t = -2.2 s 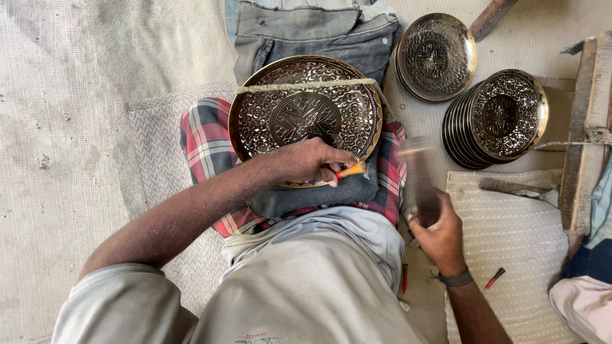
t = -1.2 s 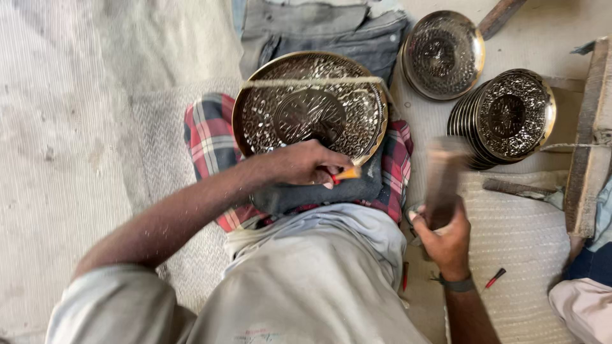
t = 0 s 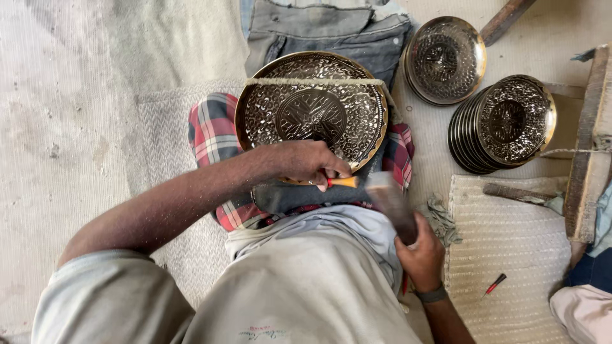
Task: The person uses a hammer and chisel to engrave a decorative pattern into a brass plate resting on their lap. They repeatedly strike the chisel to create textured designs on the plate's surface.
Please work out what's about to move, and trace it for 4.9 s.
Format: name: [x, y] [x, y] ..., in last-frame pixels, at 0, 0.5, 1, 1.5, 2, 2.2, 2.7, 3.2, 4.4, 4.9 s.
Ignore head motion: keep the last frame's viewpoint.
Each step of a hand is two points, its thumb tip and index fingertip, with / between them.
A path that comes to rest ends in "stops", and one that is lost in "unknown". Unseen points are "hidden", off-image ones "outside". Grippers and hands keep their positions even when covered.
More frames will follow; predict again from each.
wooden bar mallet: [399, 218] [419, 197] [403, 194] [418, 169] [410, 101] [412, 128] [415, 125] [422, 125] [424, 146] [413, 152]
orange and red chisel: [341, 182] [338, 171] [331, 169] [329, 142] [325, 140] [328, 142] [331, 144] [330, 146] [328, 151] [326, 152]
left hand: [325, 189]/[352, 177] [321, 185]/[347, 168] [318, 180]/[337, 160] [335, 160]/[329, 133] [336, 157]/[324, 131] [337, 161]/[326, 133] [335, 163]/[328, 135] [333, 166]/[328, 137] [332, 168]/[329, 140] [330, 170]/[327, 140]
right hand: [395, 236]/[412, 214] [398, 222]/[417, 199] [398, 219]/[413, 188] [388, 198]/[418, 159] [416, 136]/[416, 99] [430, 150]/[418, 106] [423, 150]/[423, 114] [421, 159]/[423, 125] [420, 174]/[426, 136] [415, 176]/[421, 142]

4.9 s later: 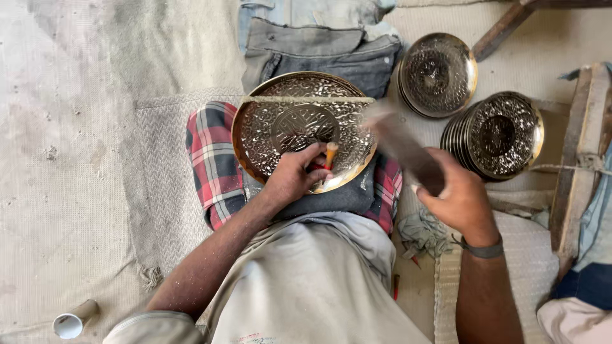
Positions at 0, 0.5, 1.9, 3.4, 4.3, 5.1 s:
wooden bar mallet: [416, 162] [407, 168] [424, 168] [387, 184] [420, 178] [413, 190]
orange and red chisel: [329, 158] [328, 160] [328, 162] [321, 162] stops
left hand: [332, 176]/[331, 147] [331, 178]/[331, 148] [324, 179]/[328, 154] [315, 180]/[320, 158] [313, 187]/[322, 162] [308, 186]/[321, 162]
right hand: [417, 186]/[424, 153] [414, 194]/[419, 162] [399, 194]/[409, 163] [387, 205]/[399, 176] [386, 211]/[399, 188] [383, 216]/[397, 196]

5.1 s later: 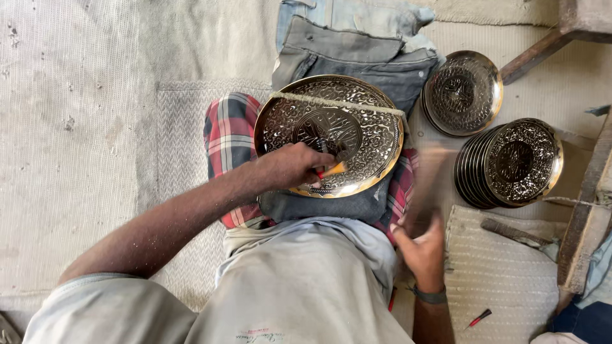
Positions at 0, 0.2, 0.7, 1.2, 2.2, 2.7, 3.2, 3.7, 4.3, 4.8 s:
wooden bar mallet: [423, 205] [423, 208] [404, 211] [381, 210] [421, 187] [456, 232] [426, 240] [413, 233] [411, 219] [448, 203]
orange and red chisel: [332, 171] [330, 172] [327, 174] [321, 167] [355, 173] [370, 190] [365, 200] [363, 195] [358, 187] [352, 172]
left hand: [319, 190]/[335, 167] [318, 188]/[334, 166] [317, 188]/[331, 168] [314, 169]/[331, 157] [351, 192]/[362, 167] [355, 200]/[383, 188] [350, 205]/[377, 199] [345, 201]/[373, 191] [342, 195]/[369, 179] [337, 188]/[354, 166]
right hand: [390, 228]/[406, 210] [390, 229]/[405, 212] [388, 230]/[405, 205] [381, 232]/[395, 205] [411, 210]/[434, 189] [420, 247]/[447, 226] [410, 252]/[433, 240] [406, 249]/[428, 230] [410, 237]/[426, 214] [422, 227]/[436, 198]

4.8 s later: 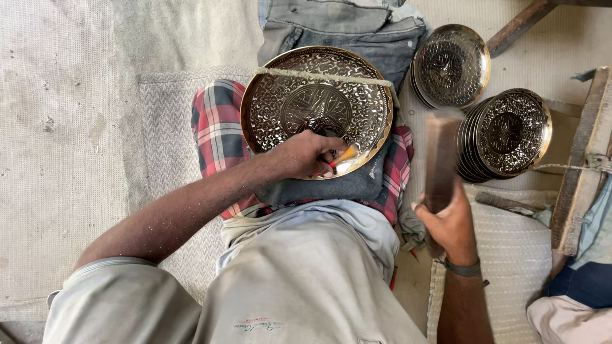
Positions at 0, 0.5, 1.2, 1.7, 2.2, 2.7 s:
wooden bar mallet: [440, 182] [414, 143] [431, 167] [424, 204] [447, 221] [414, 208]
orange and red chisel: [342, 158] [262, 85] [361, 157] [367, 170] [366, 182] [361, 179]
left hand: [329, 175]/[345, 152] [257, 112]/[257, 90] [354, 173]/[367, 150] [357, 182]/[377, 165] [350, 186]/[376, 179] [348, 184]/[373, 176]
right hand: [416, 207]/[428, 178] [380, 170]/[404, 146] [413, 184]/[433, 162] [425, 225]/[440, 199] [415, 225]/[441, 213] [414, 230]/[435, 206]

